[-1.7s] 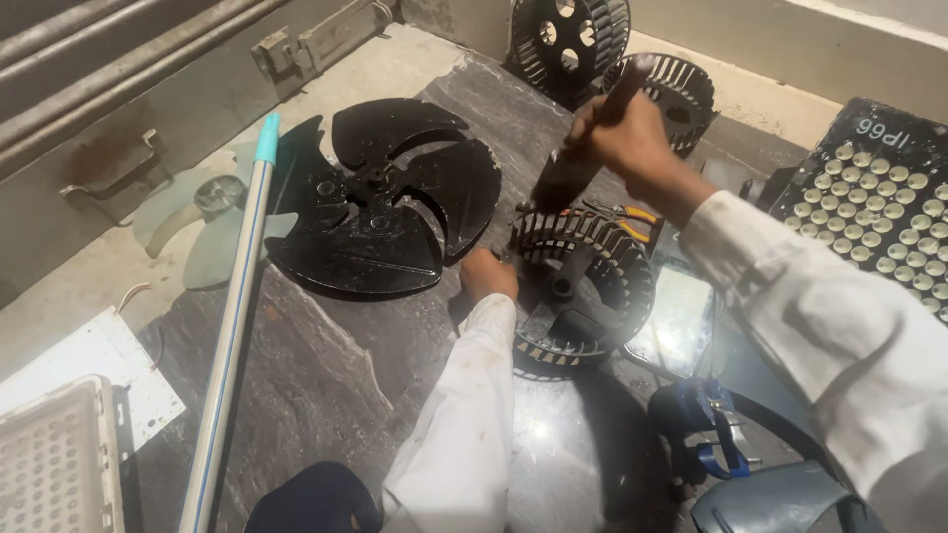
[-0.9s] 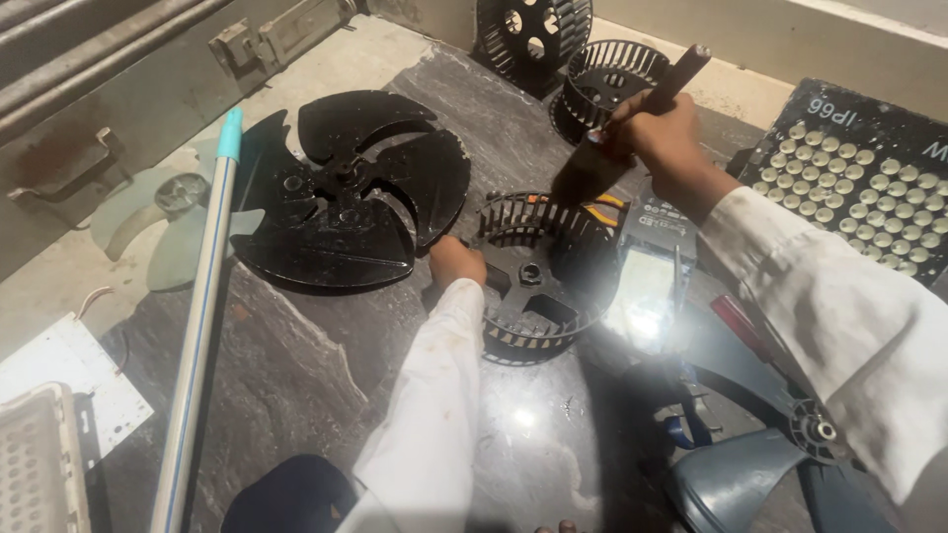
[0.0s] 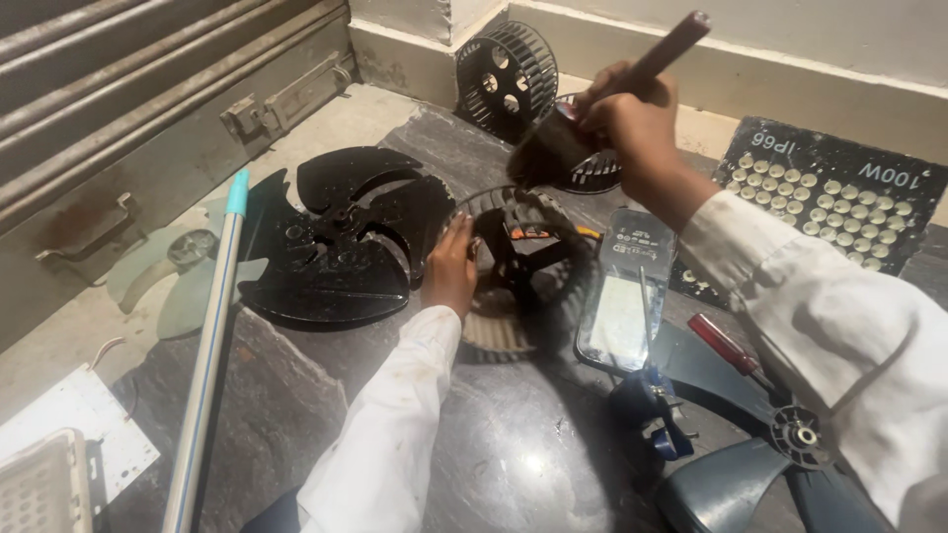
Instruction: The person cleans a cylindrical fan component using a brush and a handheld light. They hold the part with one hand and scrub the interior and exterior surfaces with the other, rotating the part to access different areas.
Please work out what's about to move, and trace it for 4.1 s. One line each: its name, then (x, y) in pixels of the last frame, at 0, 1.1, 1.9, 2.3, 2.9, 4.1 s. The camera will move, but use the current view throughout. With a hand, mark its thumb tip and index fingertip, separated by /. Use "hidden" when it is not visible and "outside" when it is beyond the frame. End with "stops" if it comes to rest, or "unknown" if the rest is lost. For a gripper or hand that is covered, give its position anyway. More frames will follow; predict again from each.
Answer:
black cylindrical blower wheel with spoked hub: (515, 274) (499, 264) (491, 265) (483, 271) (487, 273) (496, 269)
paintbrush with reddish-brown handle: (600, 107) (588, 168) (583, 163) (578, 176) (601, 161) (590, 197)
left hand: (465, 255)/(469, 212) (488, 208)/(480, 184) (461, 209)/(463, 185) (473, 185)/(454, 190) (496, 203)/(454, 179) (499, 194)/(445, 182)
right hand: (594, 114)/(598, 94) (575, 158)/(577, 161) (565, 163)/(565, 171) (565, 171)/(559, 180) (580, 159)/(577, 171) (578, 190)/(590, 192)

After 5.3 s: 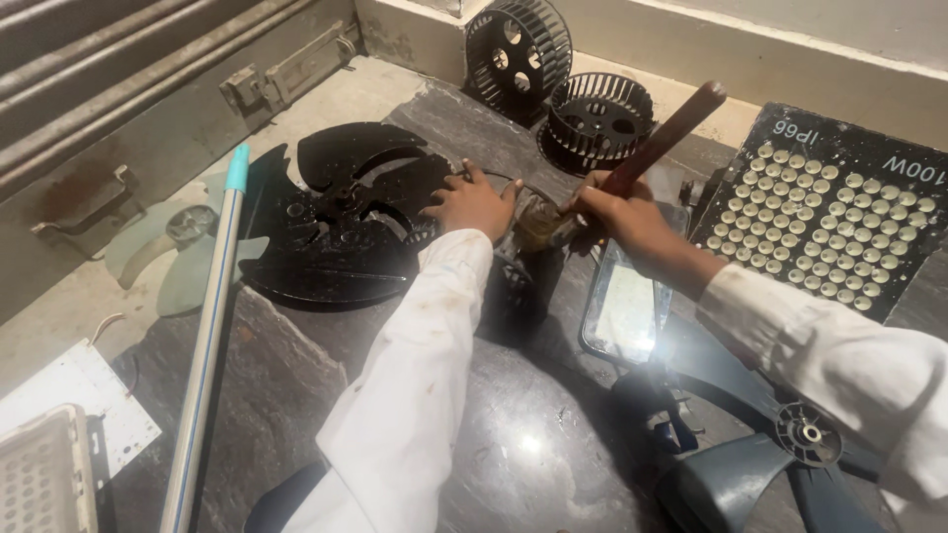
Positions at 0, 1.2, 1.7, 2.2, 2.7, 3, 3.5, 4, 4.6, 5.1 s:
paintbrush with reddish-brown handle: (619, 175) (628, 198) (598, 210) (623, 202) (616, 187) (625, 189) (635, 207) (642, 203) (641, 191) (621, 192)
left hand: (518, 181)/(463, 159) (529, 187)/(477, 157) (531, 181)/(477, 153) (534, 182)/(481, 153) (539, 187)/(488, 154) (536, 183)/(485, 152) (540, 183)/(491, 150) (536, 181)/(486, 153) (546, 186)/(496, 154) (544, 186)/(496, 153)
right hand: (577, 190)/(576, 202) (591, 206)/(590, 204) (561, 213)/(567, 212) (592, 231)/(598, 234) (572, 214)/(570, 211) (590, 191)/(595, 178) (606, 203)/(610, 186) (575, 221)/(574, 211) (600, 203)/(598, 202) (567, 223)/(566, 228)

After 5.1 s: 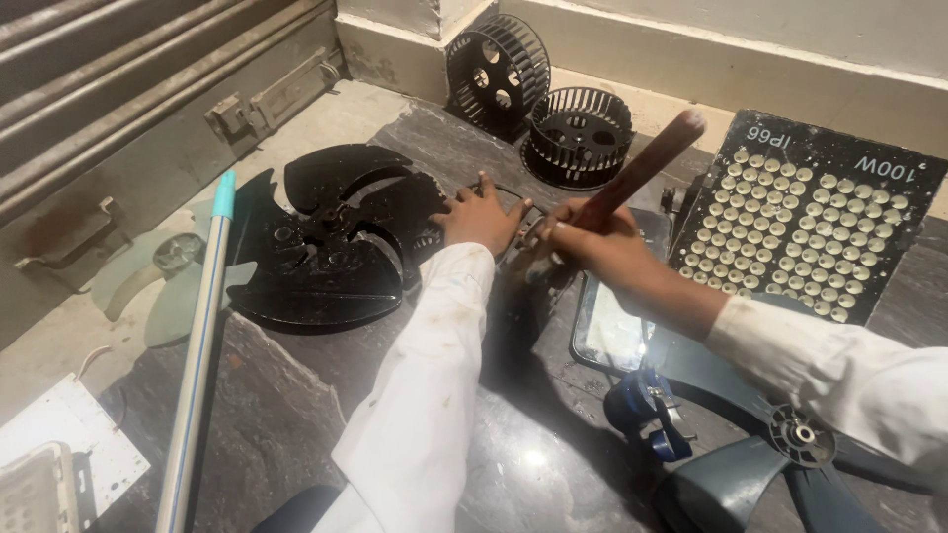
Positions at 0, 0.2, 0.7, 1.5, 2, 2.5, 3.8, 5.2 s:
black cylindrical blower wheel with spoked hub: (508, 274) (512, 276) (512, 274) (508, 276) (514, 280) (518, 275) (495, 264) (491, 260)
paintbrush with reddish-brown handle: (600, 204) (615, 206) (593, 240) (587, 248) (630, 187) (548, 230) (595, 169) (601, 257)
left hand: (527, 200)/(478, 170) (531, 200)/(481, 170) (532, 202)/(482, 171) (534, 204)/(485, 173) (537, 205)/(487, 172) (534, 206)/(477, 178) (465, 185)/(435, 191) (495, 186)/(433, 195)
right hand: (549, 237)/(548, 242) (588, 219)/(586, 220) (551, 268)/(548, 268) (546, 275)/(544, 275) (593, 188)/(601, 176) (571, 242)/(547, 197) (574, 184)/(578, 174) (577, 252)/(574, 263)

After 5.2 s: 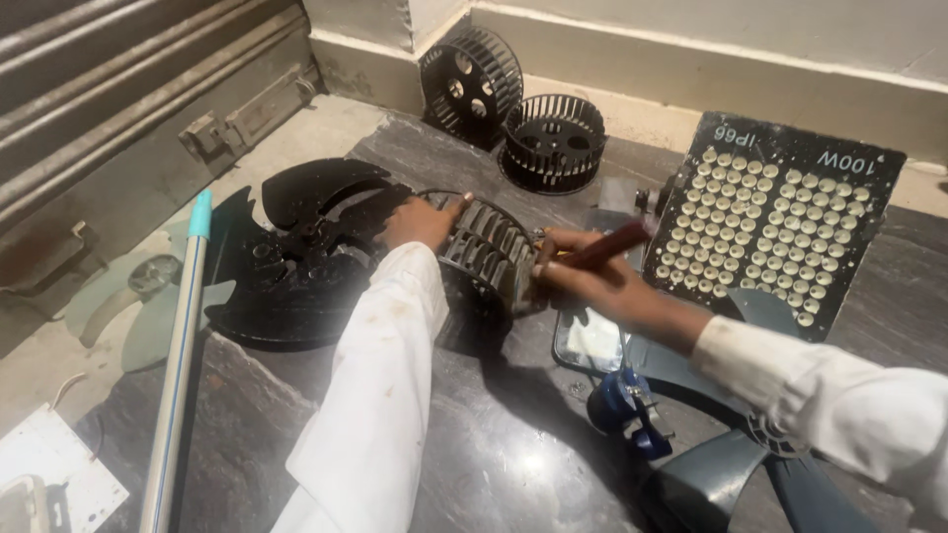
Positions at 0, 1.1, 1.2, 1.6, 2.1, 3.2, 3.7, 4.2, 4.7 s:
black cylindrical blower wheel with spoked hub: (471, 269) (479, 275) (478, 273) (480, 272) (484, 270) (499, 280) (508, 275) (482, 274) (478, 284)
paintbrush with reddish-brown handle: (575, 262) (620, 227) (601, 258) (604, 264) (609, 264) (509, 205) (510, 205) (540, 293) (538, 284)
left hand: (471, 196)/(411, 207) (490, 204)/(416, 197) (487, 204)/(415, 196) (494, 205)/(421, 191) (501, 206)/(428, 194) (501, 221)/(455, 202) (505, 231)/(467, 202) (480, 214)/(434, 205) (382, 233)/(387, 237)
right hand: (551, 258)/(549, 269) (593, 224)/(584, 237) (576, 251)/(569, 268) (580, 263)/(570, 275) (580, 259)/(572, 269) (546, 258)/(500, 184) (504, 200)/(503, 192) (500, 240)/(508, 219) (476, 289)/(484, 268)

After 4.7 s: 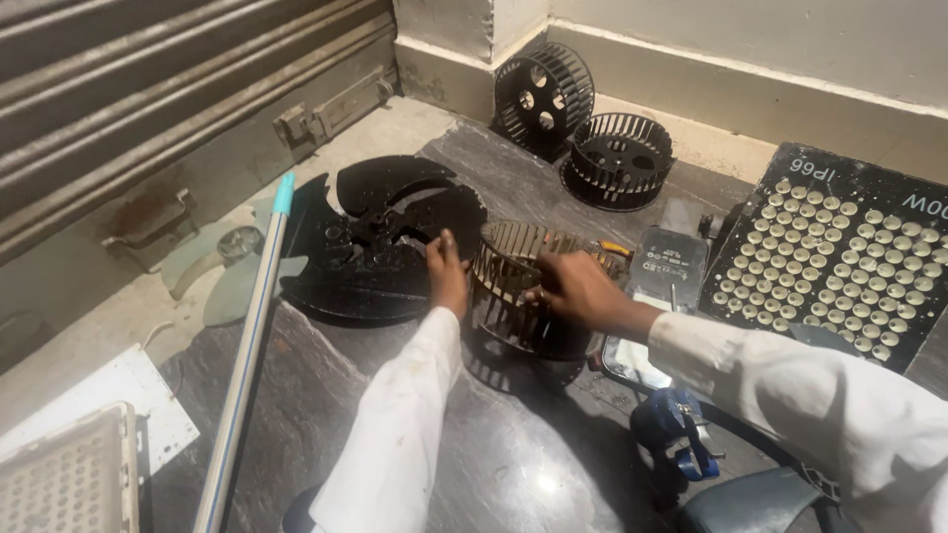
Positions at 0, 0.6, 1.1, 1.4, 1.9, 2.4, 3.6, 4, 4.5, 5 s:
black cylindrical blower wheel with spoked hub: (530, 292) (520, 345) (526, 343) (525, 339) (517, 257) (543, 247) (531, 184) (529, 296) (555, 317) (562, 290)
left hand: (445, 232)/(446, 237) (484, 282)/(463, 279) (480, 287)/(461, 302) (471, 300)/(463, 296) (454, 259)/(432, 219) (465, 279)/(457, 219) (437, 149)/(408, 185) (414, 194)/(405, 218) (550, 274)/(575, 279) (447, 228)/(461, 235)
right hand: (529, 296)/(538, 277) (525, 304)/(537, 286) (583, 320)/(590, 293) (583, 311)/(589, 297) (591, 269)/(597, 220) (605, 287)/(616, 243) (654, 154)/(666, 153) (632, 214)/(636, 222) (567, 227)/(550, 255) (655, 161)/(647, 191)

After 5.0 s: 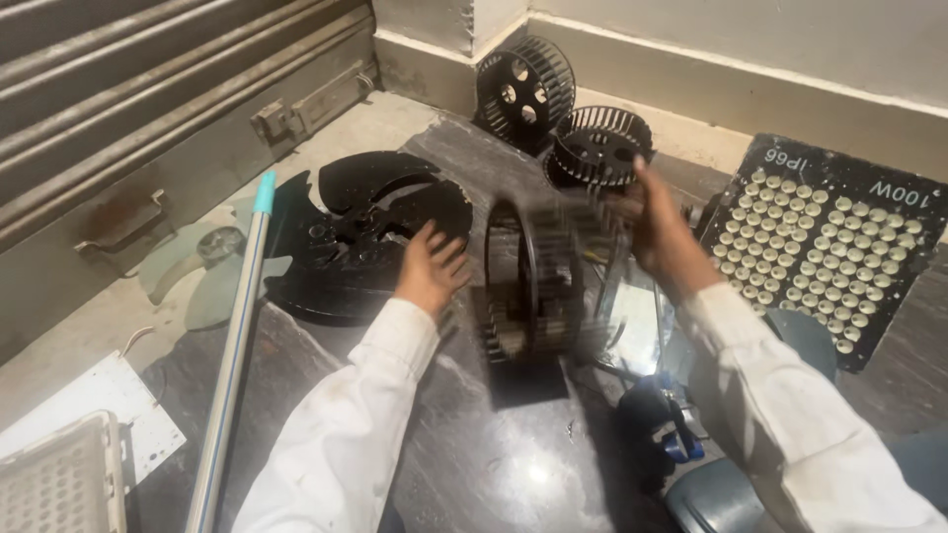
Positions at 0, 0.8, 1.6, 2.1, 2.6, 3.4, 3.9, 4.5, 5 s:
black cylindrical blower wheel with spoked hub: (548, 281) (499, 314) (520, 322) (523, 323) (505, 314) (502, 341) (504, 325) stops
left hand: (432, 223)/(446, 230) (515, 306)/(498, 287) (458, 292)/(457, 279) (463, 291)/(462, 280) (441, 299)/(437, 286) (448, 352)/(428, 336) (456, 324)/(438, 277) (454, 317)/(433, 271) (448, 319)/(425, 285)
right hand: (636, 152)/(628, 182) (535, 316)/(570, 257) (576, 313)/(600, 289) (590, 320)/(601, 299) (563, 300)/(574, 274) (542, 309)/(557, 278) (529, 300)/(537, 247) (521, 303)/(531, 248) (553, 292)/(550, 259)

